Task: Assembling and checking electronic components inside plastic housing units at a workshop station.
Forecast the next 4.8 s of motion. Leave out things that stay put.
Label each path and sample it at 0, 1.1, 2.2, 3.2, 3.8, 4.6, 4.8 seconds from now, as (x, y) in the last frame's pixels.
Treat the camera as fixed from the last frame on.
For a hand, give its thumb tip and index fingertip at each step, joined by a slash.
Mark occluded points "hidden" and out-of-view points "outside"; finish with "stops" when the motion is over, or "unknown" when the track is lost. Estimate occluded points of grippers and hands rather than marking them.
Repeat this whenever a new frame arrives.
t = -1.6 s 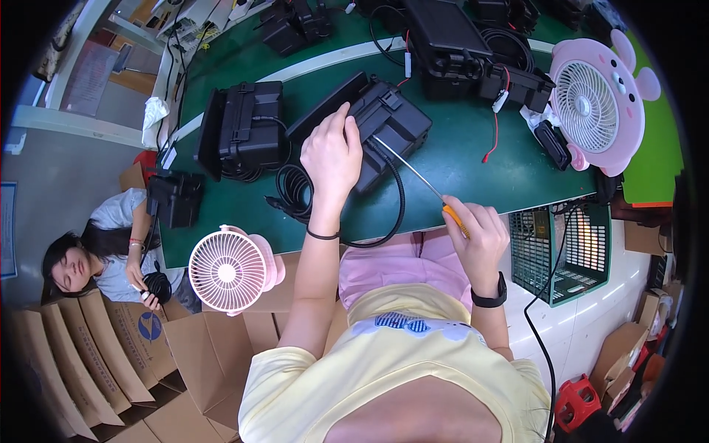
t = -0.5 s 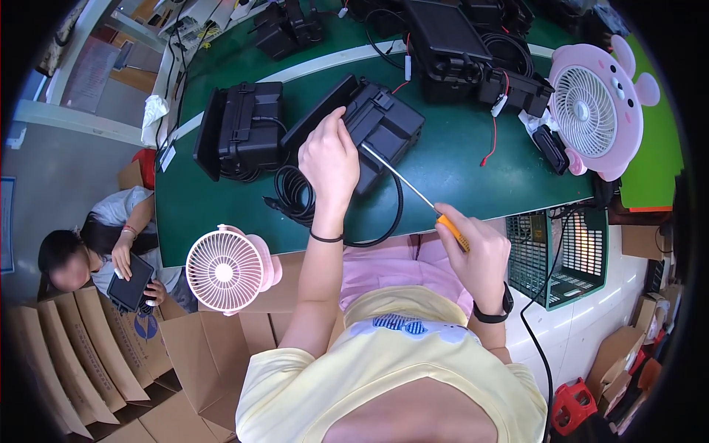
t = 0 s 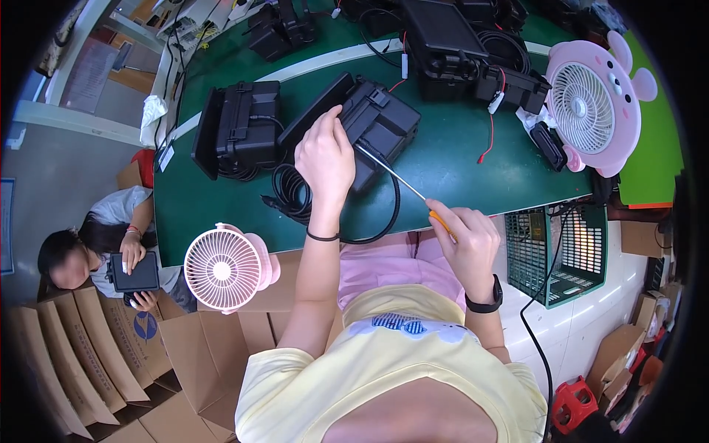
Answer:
orange-handled screwdriver: (434, 210) (484, 158) (469, 159) (456, 166) (451, 169) stops
black case with solar panel: (360, 126) (388, 179) (258, 99) (221, 109) stops
black case with solar panel: hidden outside outside outside (306, 10) (377, 38) (377, 38)
black case with solar panel: (281, 29) (281, 29) (281, 29) (281, 29) (281, 29) (281, 29) (256, 14)
left hand: (335, 123)/(337, 111) (388, 225)/(363, 226) (290, 113)/(228, 133) (352, 37)/(340, 20) (302, 44)/(290, 43) (285, 47)/(274, 38) (279, 49)/(268, 39)
right hand: (436, 219)/(434, 202) (458, 158)/(467, 154) (444, 160)/(451, 163) (433, 170)/(442, 174) stops

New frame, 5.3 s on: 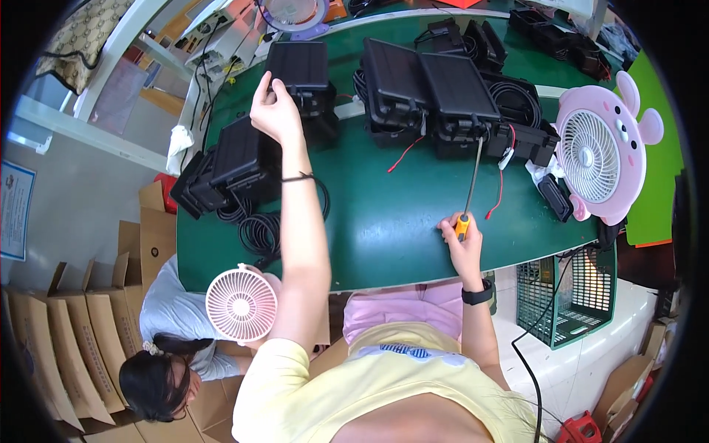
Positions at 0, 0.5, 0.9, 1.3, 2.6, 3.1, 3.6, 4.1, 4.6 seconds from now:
orange-handled screwdriver: (463, 219) (482, 221) (479, 231) (504, 243) (492, 234) (490, 235) (490, 237) (493, 247) (486, 191)
black case with solar panel: (301, 89) (368, 181) (394, 191) (431, 247) (424, 229) (423, 231) (424, 231) (423, 242) (420, 238)
red wire with white module: hidden (298, 187) (314, 190) hidden (402, 325) (412, 307) (401, 247) hidden hidden
left hand: (277, 80)/(266, 74) (395, 251)/(395, 222) (356, 198)/(340, 174) (407, 277)/(390, 254) (392, 303)/(397, 283) (409, 261)/(415, 261) (401, 253)/(399, 242) (436, 281)/(430, 245) (437, 284)/(439, 262)
right hand: (442, 222)/(450, 225) (460, 218)/(463, 216) (460, 230)/(462, 230) (475, 256)/(484, 232) (474, 250)/(477, 224) (473, 250)/(476, 225) (472, 251)/(477, 226) (470, 272)/(482, 239) (470, 197)/(479, 183)

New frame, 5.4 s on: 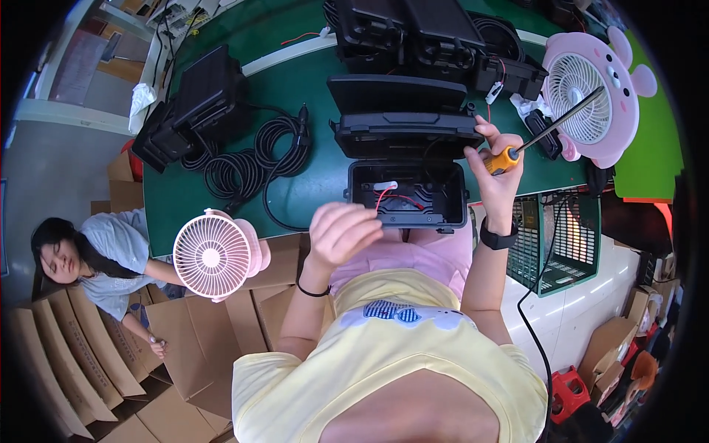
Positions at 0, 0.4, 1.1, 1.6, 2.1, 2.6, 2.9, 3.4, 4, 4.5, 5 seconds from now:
orange-handled screwdriver: (511, 156) (505, 155) (476, 177) (476, 181) (464, 178) (470, 164) (456, 146) (454, 135) (471, 165) (458, 195) (458, 203)
black case with solar panel: (405, 158) (401, 160) (401, 161) (402, 161) (391, 158) (385, 159) (383, 157) (374, 145) (372, 143) (376, 128) (374, 128)
red wire with white module: (384, 186) (362, 186) hidden hidden hidden hidden hidden hidden hidden hidden hidden
left hand: (381, 224)/(377, 213) (381, 222)/(380, 205) (379, 183)/(342, 167) (379, 176)/(345, 143) (380, 181)/(358, 177) (373, 183)/(348, 179) (355, 170)/(338, 164) (351, 163)/(321, 135) (384, 152)/(378, 111) (365, 128)/(369, 110) (354, 125)/(358, 109)
right hand: (466, 151)/(493, 148) (463, 151)/(486, 149) (441, 188)/(470, 172) (439, 190)/(465, 178) (434, 181)/(459, 173) (426, 164)/(451, 165) (428, 152)/(443, 139) (430, 138)/(440, 139) (463, 167)/(461, 154) (452, 197)/(456, 184) (454, 204)/(458, 191)

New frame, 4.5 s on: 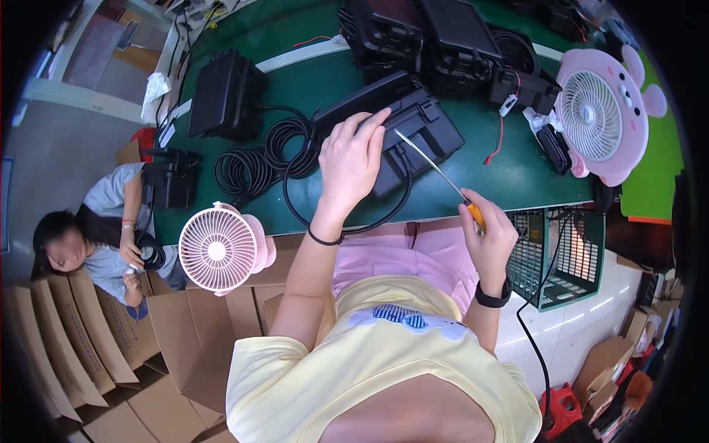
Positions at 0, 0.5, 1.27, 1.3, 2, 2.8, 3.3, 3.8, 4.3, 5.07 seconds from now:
orange-handled screwdriver: (469, 205) (468, 213) (460, 225) (458, 224) (476, 245) (517, 182) (520, 179) (518, 177) (509, 162) (472, 155)
black case with solar panel: (393, 133) (392, 133) (390, 129) (390, 129) (395, 135) (417, 170) (432, 162) (432, 162) (420, 168) (283, 87)
coiled black cable: (291, 147) (291, 147) (291, 147) (291, 147) (291, 147) (291, 147) (291, 147) (329, 126) (413, 172) (286, 72)
left hand: (382, 132)/(388, 114) (372, 128)/(376, 112) (373, 131)/(375, 114) (373, 131)/(375, 115) (373, 147)/(377, 130) (412, 218)/(424, 216) (348, 186)/(348, 187) (354, 181)/(329, 139) (370, 216)/(344, 137) (320, 114)/(241, 116)
right hand: (463, 207)/(467, 194) (464, 214)/(469, 201) (453, 229)/(459, 215) (452, 229)/(458, 215) (466, 251)/(475, 233) (491, 171)/(506, 170) (493, 168)/(511, 170) (495, 167)/(509, 171) (481, 155)/(498, 156) (450, 148)/(458, 151)

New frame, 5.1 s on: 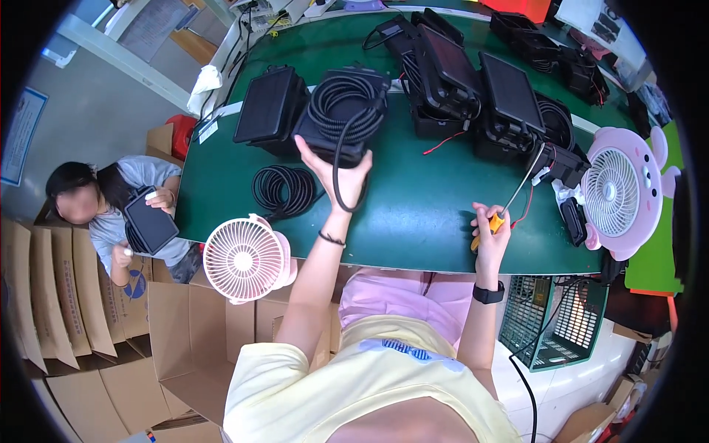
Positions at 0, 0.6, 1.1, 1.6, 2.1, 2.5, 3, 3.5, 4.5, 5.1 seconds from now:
orange-handled screwdriver: (500, 218) (499, 221) (494, 223) (491, 230) (492, 225) (494, 224) (498, 240) (501, 234) (500, 249) (500, 248)
black case with solar panel: (341, 120) (267, 114) stops
black case with solar panel: (411, 31) (411, 31) (411, 31) (411, 31) (381, 39) outside (417, 161) (437, 201) (441, 206) (441, 209)
coiled black cable: (346, 105) (271, 92) (265, 95) stops
coiled black cable: hidden hidden hidden hidden (356, 38) outside (384, 186) (328, 187) stops
left hand: (369, 153)/(294, 137) (301, 123)/(239, 134) (354, 111)/(364, 103) (390, 64)/(412, 41) (369, 57)/(350, 47) (347, 20)/(319, 18) (429, 240)/(404, 236) (450, 282)/(465, 277) (377, 242)/(388, 232) (406, 262)/(409, 245)
right hand: (481, 208)/(487, 213) (479, 213)/(486, 218) (475, 216)/(481, 220) (472, 223)/(478, 224) (473, 219)/(479, 219) (476, 217)/(482, 218) (481, 230)/(489, 232) (478, 232)/(492, 231) (479, 253)/(493, 246) (478, 252)/(493, 244)

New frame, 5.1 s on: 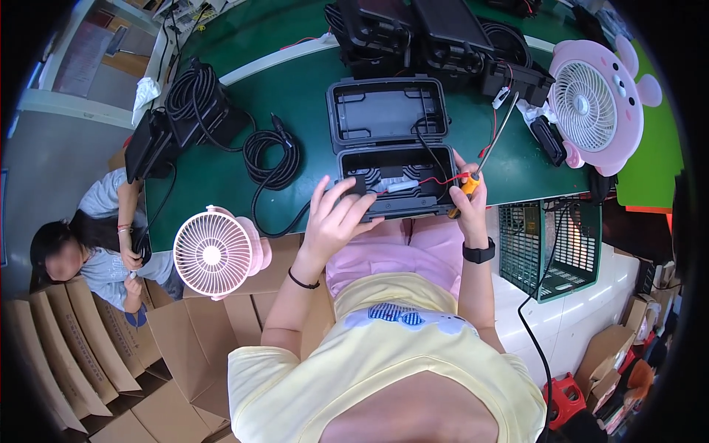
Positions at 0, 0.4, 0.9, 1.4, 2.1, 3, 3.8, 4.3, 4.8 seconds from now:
orange-handled screwdriver: (473, 179) (480, 153) (462, 117) (482, 143) (490, 172) (473, 191) (469, 173) (454, 157) (460, 134)
black case with solar panel: (391, 150) (385, 150) (387, 152) (380, 151) (381, 161) (379, 161) (374, 147) (372, 143) (372, 141)
left hand: (374, 214)/(371, 197) (366, 217)/(348, 203) (369, 216)/(347, 208) (372, 194)/(344, 191) (377, 199)/(327, 190) (366, 171)/(339, 159) (357, 172)/(325, 155) (353, 168)/(310, 136) (349, 167)/(304, 137)
right hand: (450, 188)/(465, 177) (464, 144)/(465, 148) (435, 123)/(450, 119) (449, 137)/(467, 138) (455, 168)/(476, 170) (435, 184)/(461, 187) (432, 164)/(457, 172) (428, 155)/(452, 150) (425, 131)/(452, 132)

